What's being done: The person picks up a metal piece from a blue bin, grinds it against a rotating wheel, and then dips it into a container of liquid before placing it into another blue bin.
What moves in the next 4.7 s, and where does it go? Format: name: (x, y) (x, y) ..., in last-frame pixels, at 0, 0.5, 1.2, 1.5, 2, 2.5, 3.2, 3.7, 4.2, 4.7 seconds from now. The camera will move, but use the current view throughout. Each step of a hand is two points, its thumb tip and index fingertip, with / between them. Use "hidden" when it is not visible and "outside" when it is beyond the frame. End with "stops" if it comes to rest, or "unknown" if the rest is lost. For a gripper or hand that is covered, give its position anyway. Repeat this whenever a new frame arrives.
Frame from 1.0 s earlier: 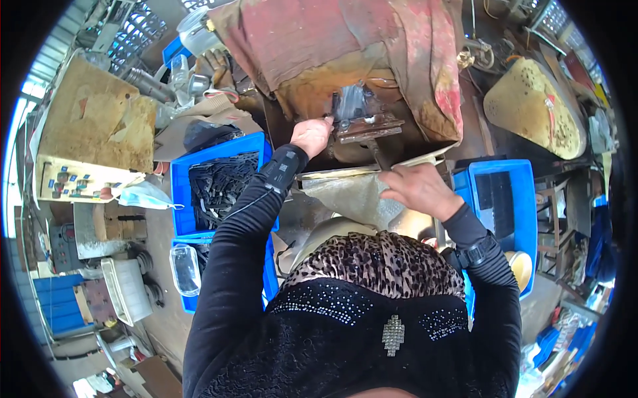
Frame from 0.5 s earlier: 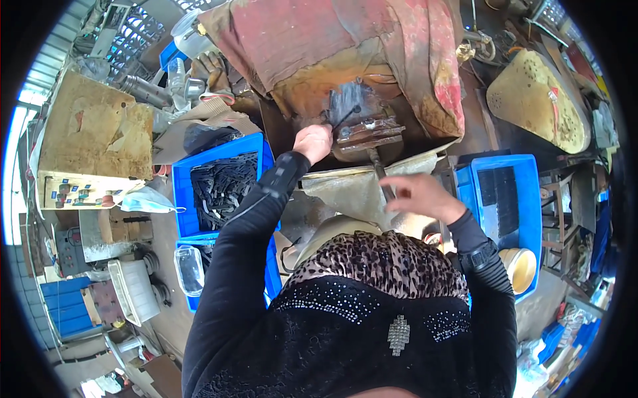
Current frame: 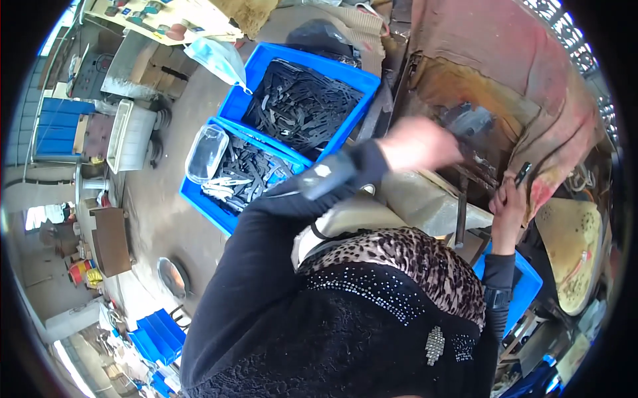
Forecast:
dark flat metal strip: (521, 176) (511, 189) (522, 179) (512, 162) (488, 197) (452, 236) (441, 236) (521, 158) (565, 85) (552, 158)
dark flat metal strip: hidden hidden (303, 66) (479, 125) (476, 126) (462, 142) (464, 140) hidden hidden hidden
rusty hinged grinding jig with lever handle: (473, 174) (473, 174) (473, 174) (473, 174) (473, 174) (473, 174) (468, 167) (496, 144) stops
left hand: (449, 154)/(441, 152) (334, 111)/(333, 110) (325, 74)/(324, 72) (461, 84)/(463, 83) (471, 141)/(477, 142) (440, 129)/(452, 131) (438, 132)/(449, 132) (437, 147)/(446, 138) (448, 160)/(453, 153) (366, 108)/(370, 104)
right hand: (512, 180)/(505, 173) (503, 197)/(498, 193) (512, 185)/(509, 178) (500, 167)/(501, 155) (480, 201)/(491, 188) (445, 245)/(452, 227) (448, 242)/(449, 233) (540, 134)/(543, 124) (558, 88)/(555, 82) (548, 165)/(548, 160)

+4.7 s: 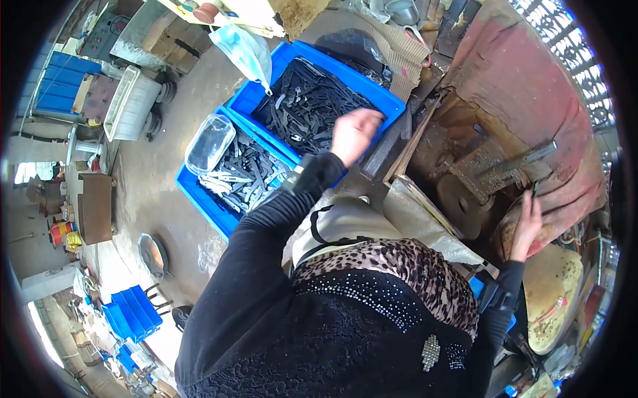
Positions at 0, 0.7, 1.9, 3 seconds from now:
dark flat metal strip: (532, 192) (494, 223) (486, 206) (485, 206)
left hand: (373, 123)/(377, 120) (320, 114)/(318, 115) (430, 171)/(440, 165) (423, 173)/(439, 170)
right hand: (528, 197)/(529, 193) (489, 225)/(489, 224) (480, 212)/(481, 218) (479, 210)/(480, 218)

